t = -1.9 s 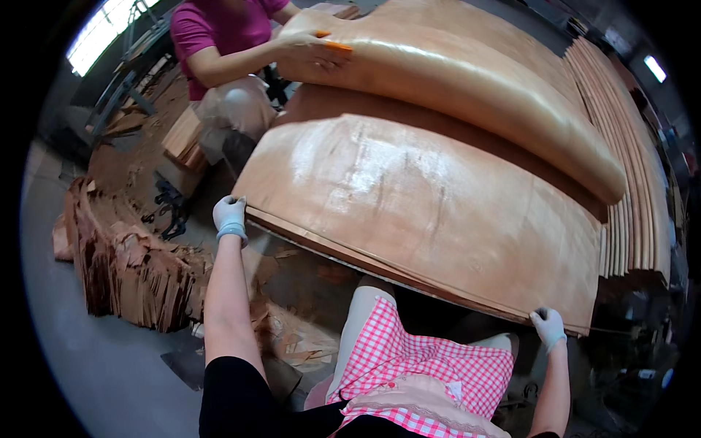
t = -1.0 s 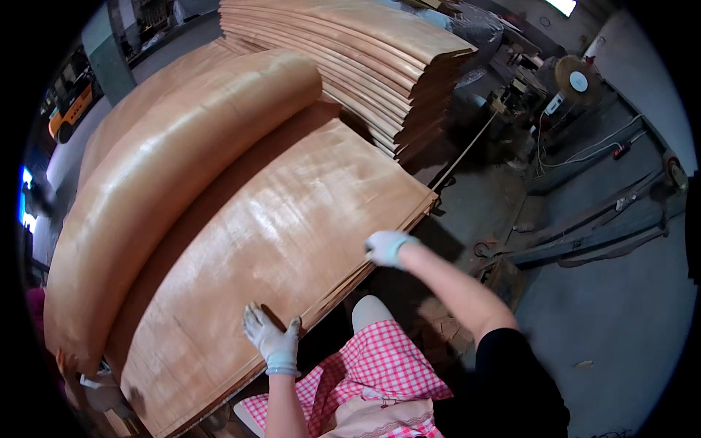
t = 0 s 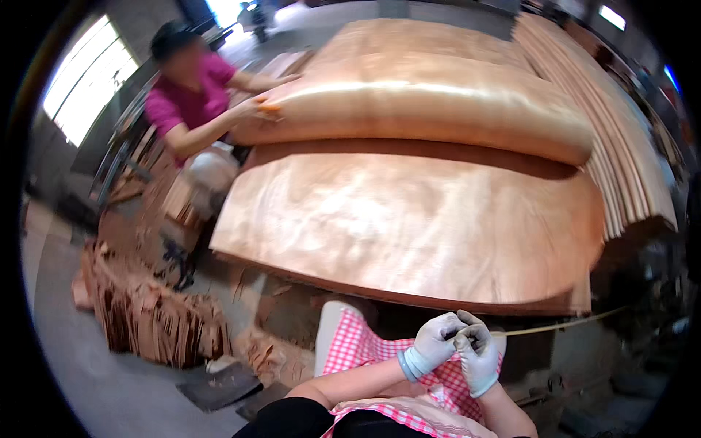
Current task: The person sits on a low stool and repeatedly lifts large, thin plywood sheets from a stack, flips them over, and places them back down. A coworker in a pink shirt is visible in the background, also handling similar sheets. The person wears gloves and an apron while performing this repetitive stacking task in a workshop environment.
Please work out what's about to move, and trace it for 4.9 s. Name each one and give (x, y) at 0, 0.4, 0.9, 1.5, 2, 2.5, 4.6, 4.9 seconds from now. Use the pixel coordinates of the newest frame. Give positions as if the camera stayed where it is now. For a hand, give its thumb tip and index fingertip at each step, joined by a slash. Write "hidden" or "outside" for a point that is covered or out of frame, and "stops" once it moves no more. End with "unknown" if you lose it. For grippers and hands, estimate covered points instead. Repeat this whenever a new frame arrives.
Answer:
thin brown tape strip: (537, 330) (349, 277) (388, 285) (477, 297) (605, 310) (492, 332) (613, 312) (563, 323)
left hand: (466, 339)/(465, 332) (239, 244)/(239, 241) (258, 235)/(237, 223) (442, 292)/(429, 247) (453, 298)/(447, 281) (412, 312)/(408, 313) (447, 290)/(440, 257) (490, 337)/(492, 323)
right hand: (456, 340)/(458, 331) (512, 303)/(513, 302) (502, 301)/(514, 301) (572, 307)/(572, 303) (569, 307)/(571, 307) (449, 334)/(453, 318) (585, 308)/(585, 312) (496, 333)/(497, 330)

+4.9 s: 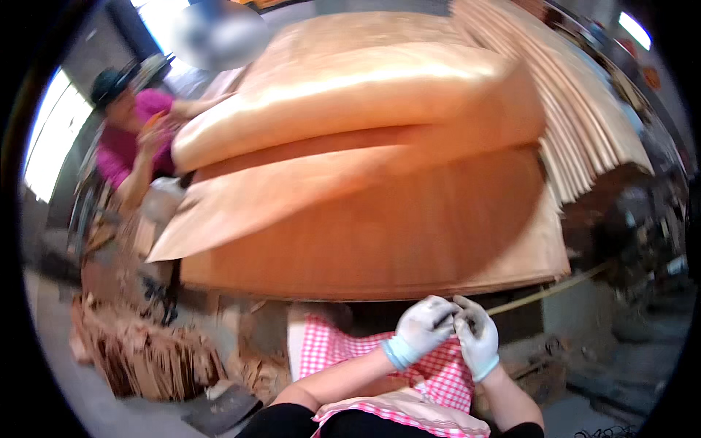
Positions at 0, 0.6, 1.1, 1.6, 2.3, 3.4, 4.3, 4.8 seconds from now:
thin brown tape strip: (531, 298) (304, 290) (379, 290) (440, 284) (531, 297) (320, 291) (445, 284) (440, 286)
left hand: (452, 326)/(451, 311) (192, 277)/(191, 278) (273, 268)/(252, 254) (409, 286)/(389, 245) (455, 329)/(455, 311) (192, 281)/(189, 279) (417, 288)/(400, 247) (417, 287)/(402, 249)
right hand: (457, 321)/(460, 317) (493, 282)/(498, 281) (469, 282)/(481, 278) (539, 273)/(541, 270) (470, 318)/(471, 316) (463, 282)/(479, 278) (549, 271)/(550, 269) (536, 296)/(547, 289)

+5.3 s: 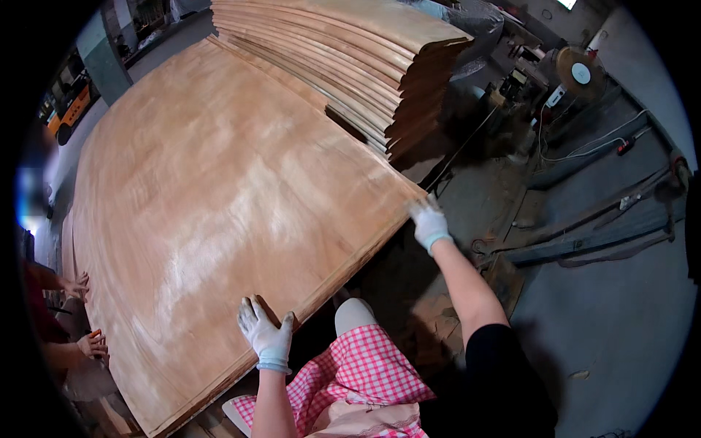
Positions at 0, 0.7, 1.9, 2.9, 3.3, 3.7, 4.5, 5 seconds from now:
left hand: (282, 322)/(243, 303) (282, 316)/(245, 300) (230, 328)/(204, 323) (156, 405)/(152, 414) (152, 417)/(148, 424) (190, 354)/(167, 349) (201, 346)/(176, 341) (244, 323)/(220, 310)
right hand: (414, 219)/(405, 203) (300, 257)/(302, 229) (262, 312)/(251, 284) (279, 290)/(265, 265) (281, 293)/(267, 267) (271, 300)/(260, 274) (256, 312)/(248, 284) (251, 304)/(246, 276)

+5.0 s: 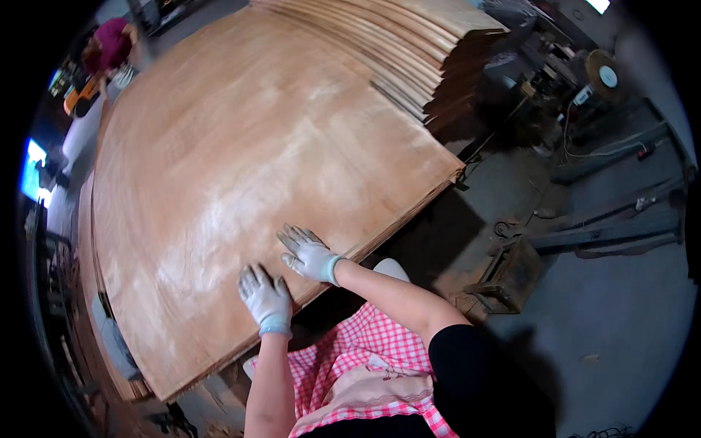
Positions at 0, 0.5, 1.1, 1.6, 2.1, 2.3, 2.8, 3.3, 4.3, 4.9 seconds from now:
bundle of large thin wood veneer sheets: (246, 170) (246, 170) (246, 170) (246, 170) (246, 170) (246, 170) (246, 170) (106, 316) (93, 298) (158, 244)
left hand: (275, 280)/(252, 266) (266, 288)/(243, 274) (276, 287)/(252, 275) (197, 352)/(179, 359) (187, 365)/(177, 373) (187, 390)/(188, 405) (193, 393)/(194, 411) (180, 389)/(171, 404) (147, 379)/(164, 391) (191, 387)/(198, 389)
right hand: (285, 259)/(282, 233) (374, 177)/(381, 158) (419, 164)/(430, 152) (293, 273)/(284, 253) (236, 364)/(219, 351) (206, 367)/(191, 355) (156, 366)/(157, 368) (155, 368)/(157, 371) (205, 414)/(217, 408) (300, 296)/(301, 298)

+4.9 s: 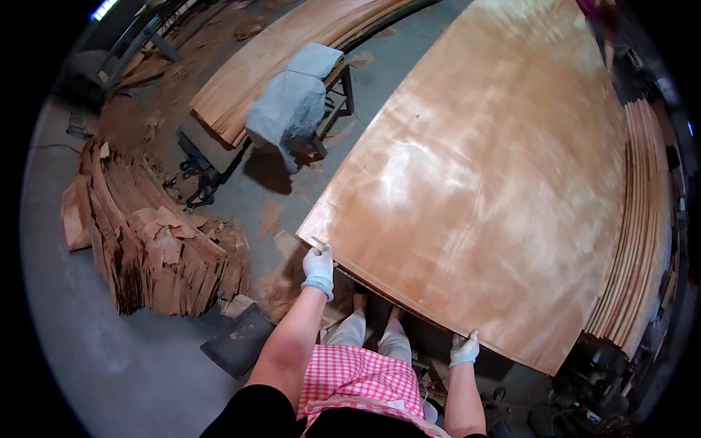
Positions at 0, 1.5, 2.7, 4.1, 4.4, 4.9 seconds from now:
bundle of large thin wood veneer sheets: (482, 175) (443, 151) (441, 148) (443, 152) (447, 148) (452, 155)
left hand: (327, 242)/(330, 251) (347, 245)/(345, 256) (341, 245)/(339, 250) (331, 239)/(334, 248) (330, 238)/(334, 249) (341, 265)/(302, 262)
right hand: (479, 328)/(472, 324) (336, 211)/(324, 210) (342, 230)/(325, 213) (330, 225)/(336, 216) (325, 226)/(334, 216) (339, 221)/(333, 209)

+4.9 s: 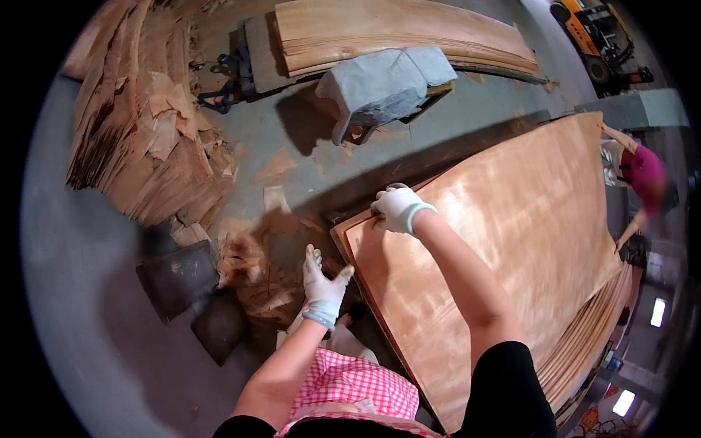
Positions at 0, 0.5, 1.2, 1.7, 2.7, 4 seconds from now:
bundle of large thin wood veneer sheets: (509, 241) (528, 263) (527, 260) (527, 241) (501, 260) (528, 318)
left hand: (352, 269)/(313, 245) (389, 286)/(380, 287) (388, 299)/(394, 274) (388, 298)/(392, 272) (362, 255)/(361, 253) (352, 195)/(355, 200)
right hand: (378, 229)/(375, 212) (422, 251)/(425, 224) (399, 188)/(396, 161) (390, 219)/(375, 197) (448, 308)/(453, 296) (454, 425)/(449, 417)

